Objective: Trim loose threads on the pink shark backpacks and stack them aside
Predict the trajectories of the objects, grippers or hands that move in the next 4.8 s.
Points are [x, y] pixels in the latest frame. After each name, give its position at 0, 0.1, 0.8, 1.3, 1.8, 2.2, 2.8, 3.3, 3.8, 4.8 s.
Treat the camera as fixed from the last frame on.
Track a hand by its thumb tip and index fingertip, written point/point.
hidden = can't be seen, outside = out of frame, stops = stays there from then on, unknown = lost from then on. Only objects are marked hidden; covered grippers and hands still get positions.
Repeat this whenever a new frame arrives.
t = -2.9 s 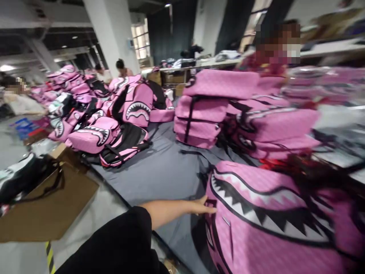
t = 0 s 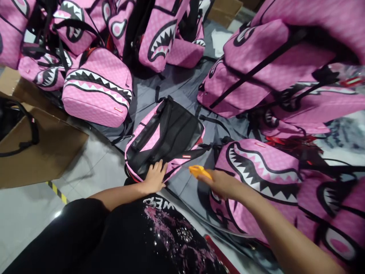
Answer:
yellow air blow gun: [200, 173] [217, 162] [215, 175] [207, 180] [169, 184] [170, 182] [170, 187] [173, 197] [151, 207] [160, 226]
pink shark backpack: [165, 141] [165, 139] [170, 144] [173, 144] [169, 144] [163, 145] [166, 143] [170, 138] [169, 137] [190, 158]
left hand: [166, 184]/[167, 163] [165, 185]/[168, 164] [171, 173]/[173, 162] [172, 170]/[171, 159] [134, 146]/[137, 146] [138, 145]/[142, 148] [138, 141]/[149, 151] [143, 138]/[156, 149] [145, 138]/[156, 150] [167, 166]/[168, 164]
right hand: [203, 167]/[209, 171] [209, 169]/[214, 174] [215, 175]/[219, 178] [206, 183]/[207, 187] [167, 193]/[173, 189] [169, 189]/[172, 183] [169, 192]/[173, 189] [169, 202]/[173, 198] [147, 217]/[150, 211] [157, 231]/[159, 219]

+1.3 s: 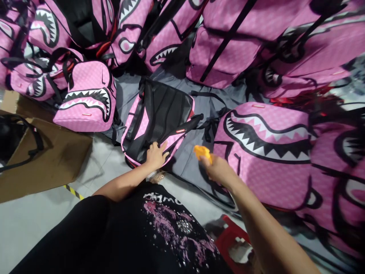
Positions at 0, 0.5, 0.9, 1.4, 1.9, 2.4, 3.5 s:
yellow air blow gun: [202, 154] [168, 167] [168, 165] [171, 171] [174, 179] [154, 191] [161, 205]
pink shark backpack: [158, 124] [157, 126] [153, 129] [156, 126] [160, 121] [159, 118] [172, 127]
left hand: [167, 152]/[165, 142] [127, 136]/[129, 136] [131, 135]/[135, 137] [129, 131]/[141, 138] [134, 127]/[148, 135] [135, 126]/[148, 136] [155, 146]/[157, 145]
right hand: [200, 157]/[204, 162] [167, 175]/[173, 171] [168, 172]/[171, 166] [170, 175]/[174, 171] [170, 183]/[175, 180] [150, 200]/[153, 196] [157, 209]/[160, 200]

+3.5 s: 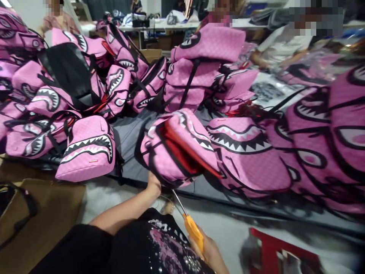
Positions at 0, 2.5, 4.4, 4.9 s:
yellow air blow gun: [193, 231] [187, 177] [225, 162] [216, 170]
left hand: [169, 168]/[169, 167] [202, 143]/[191, 145] [182, 191]/[180, 192] [178, 194]/[180, 197]
right hand: [193, 236]/[190, 225] [189, 173]/[182, 180] [205, 143]/[206, 149] unknown

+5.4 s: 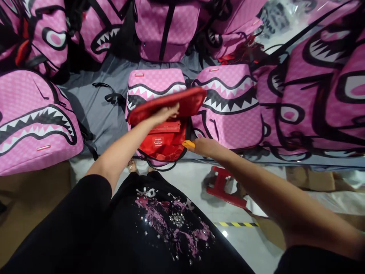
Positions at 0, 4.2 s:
yellow air blow gun: [189, 145] [200, 154]
pink shark backpack: [158, 113] [244, 94]
pink shark backpack: [35, 122] [144, 118]
left hand: [177, 102]/[175, 120] [162, 145]/[162, 127]
right hand: [184, 148]/[193, 150] [200, 154]/[196, 169]

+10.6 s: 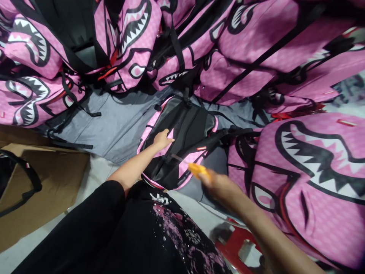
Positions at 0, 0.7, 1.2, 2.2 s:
yellow air blow gun: [198, 170] [237, 161] [229, 204] [186, 188]
left hand: [174, 141]/[170, 136] [186, 176]/[188, 159] [175, 161]/[175, 163] [147, 152]/[151, 154]
right hand: [206, 171]/[205, 170] [232, 166]/[235, 171] [233, 201]/[231, 212] [186, 195]/[193, 193]

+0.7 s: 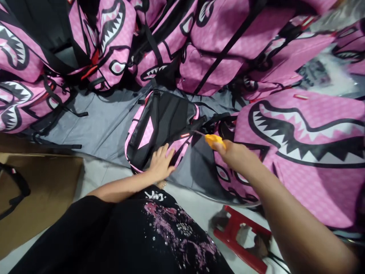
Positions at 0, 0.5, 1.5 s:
yellow air blow gun: [214, 142] [209, 181] [175, 176]
left hand: [172, 163]/[172, 147] [162, 150]/[162, 153] [135, 145]/[139, 147]
right hand: [209, 147]/[214, 152] [212, 177]/[212, 188] [175, 182]/[181, 180]

